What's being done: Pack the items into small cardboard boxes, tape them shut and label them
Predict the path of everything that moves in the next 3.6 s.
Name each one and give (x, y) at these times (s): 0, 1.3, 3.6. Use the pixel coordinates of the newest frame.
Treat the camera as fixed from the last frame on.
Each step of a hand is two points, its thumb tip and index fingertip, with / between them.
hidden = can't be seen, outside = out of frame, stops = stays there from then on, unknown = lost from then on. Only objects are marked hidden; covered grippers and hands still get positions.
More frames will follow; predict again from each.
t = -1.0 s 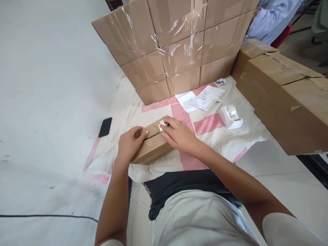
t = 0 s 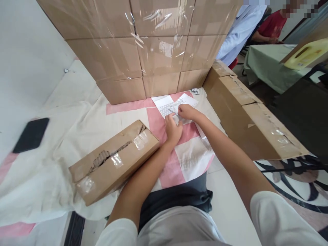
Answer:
small cardboard box with torn seam: (115, 162) (112, 158) (325, 217)
white label sheet: (183, 108) (175, 109) (175, 109)
left hand: (179, 121)/(177, 113) (119, 174)/(114, 151) (150, 163)/(153, 153)
right hand: (181, 113)/(179, 114) (144, 154)/(145, 155) (322, 245)/outside

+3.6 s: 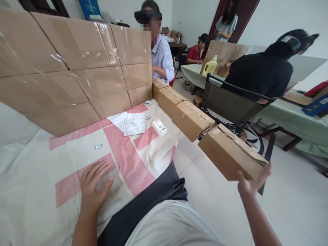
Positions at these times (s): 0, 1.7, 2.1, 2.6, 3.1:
small cardboard box with torn seam: (233, 153) (203, 133) (200, 131) (196, 126) (188, 114)
small taped cardboard box: (194, 120) (181, 111) (181, 111) (176, 111) (168, 99)
small taped cardboard box: (172, 100) (167, 87) (166, 87) (158, 85) (156, 80)
left hand: (113, 176)/(112, 165) (169, 88)/(164, 82) (177, 88)/(173, 85) (176, 88)/(173, 88) (134, 42)/(126, 22)
right hand: (235, 170)/(271, 162) (195, 135)/(222, 130) (194, 131)/(220, 128) (189, 127)/(215, 122) (182, 119)/(204, 112)

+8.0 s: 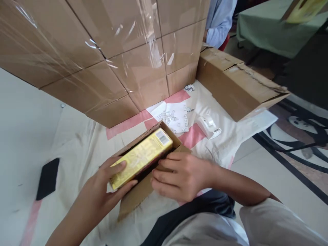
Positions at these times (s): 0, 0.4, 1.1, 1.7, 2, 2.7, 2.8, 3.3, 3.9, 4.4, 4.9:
small cardboard box with scuffed flap: (146, 174) (136, 175) (141, 198) (144, 167) (154, 167) (143, 171) stops
yellow product carton: (140, 157) (147, 178) (150, 188) hidden hidden hidden hidden hidden hidden hidden hidden
strip of clear tape: hidden hidden hidden hidden hidden hidden hidden hidden (218, 141) (218, 154) (199, 202)
left hand: (133, 184)/(135, 162) (139, 192)/(147, 170) (116, 219)/(134, 190) (130, 174)/(114, 149) (141, 179)/(139, 161) (217, 135)/(207, 110) (218, 135)/(206, 111) (217, 137)/(207, 113) (219, 139)/(210, 115) (210, 150)/(210, 141) (184, 202)/(186, 196)
right hand: (155, 188)/(153, 182) (160, 206)/(166, 182) (187, 203)/(162, 181) (219, 125)/(216, 125) (215, 126)/(216, 131) (212, 126)/(221, 127) (214, 128)/(225, 131) (218, 138)/(228, 144) (214, 138)/(212, 137) (224, 156)/(226, 166) (200, 169)/(212, 175)

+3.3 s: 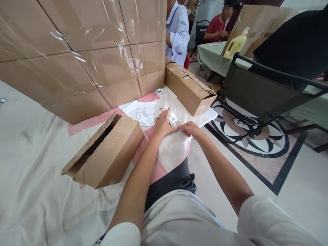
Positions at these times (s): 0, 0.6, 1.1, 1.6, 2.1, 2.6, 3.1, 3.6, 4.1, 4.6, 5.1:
small cardboard box with scuffed flap: (106, 152) (106, 152) (106, 152) (106, 152) (114, 150) (107, 153) (108, 152) (110, 151) (107, 154) (106, 156) (111, 161)
small white label sticker: hidden hidden hidden hidden hidden hidden hidden hidden hidden (146, 117) (142, 142)
strip of clear tape: hidden (179, 130) (171, 131) (146, 152) (81, 159) (96, 153) (98, 144) (97, 144) (97, 143) (95, 146) (99, 153)
left hand: (178, 127)/(170, 108) (179, 128)/(171, 109) (164, 127)/(167, 124) (132, 149)/(137, 150) (79, 158)/(86, 163) (100, 150)/(95, 150) (91, 142)/(86, 141) (90, 142)/(87, 142) (88, 143)/(88, 142) (86, 147)/(85, 143) (93, 153)/(92, 145)
right hand: (179, 127)/(184, 130) (175, 127)/(176, 128) (174, 131)/(177, 140) (159, 146)/(169, 150) (117, 131)/(106, 121) (115, 136)/(108, 131) (126, 125)/(120, 123) (157, 114)/(154, 114) (152, 109)/(152, 107) (146, 120)/(146, 121) (143, 144)/(145, 144)

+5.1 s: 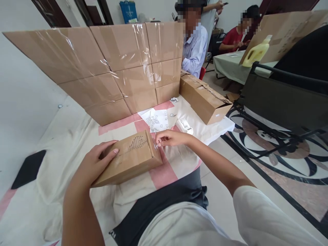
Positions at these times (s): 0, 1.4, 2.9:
small cardboard box with scuffed flap: (129, 159) (268, 154) (108, 94)
left hand: (117, 149)/(116, 143) (128, 146)/(131, 145) (95, 98)/(94, 95)
right hand: (158, 146)/(159, 147) (270, 184)/(323, 171) (109, 109)/(92, 93)

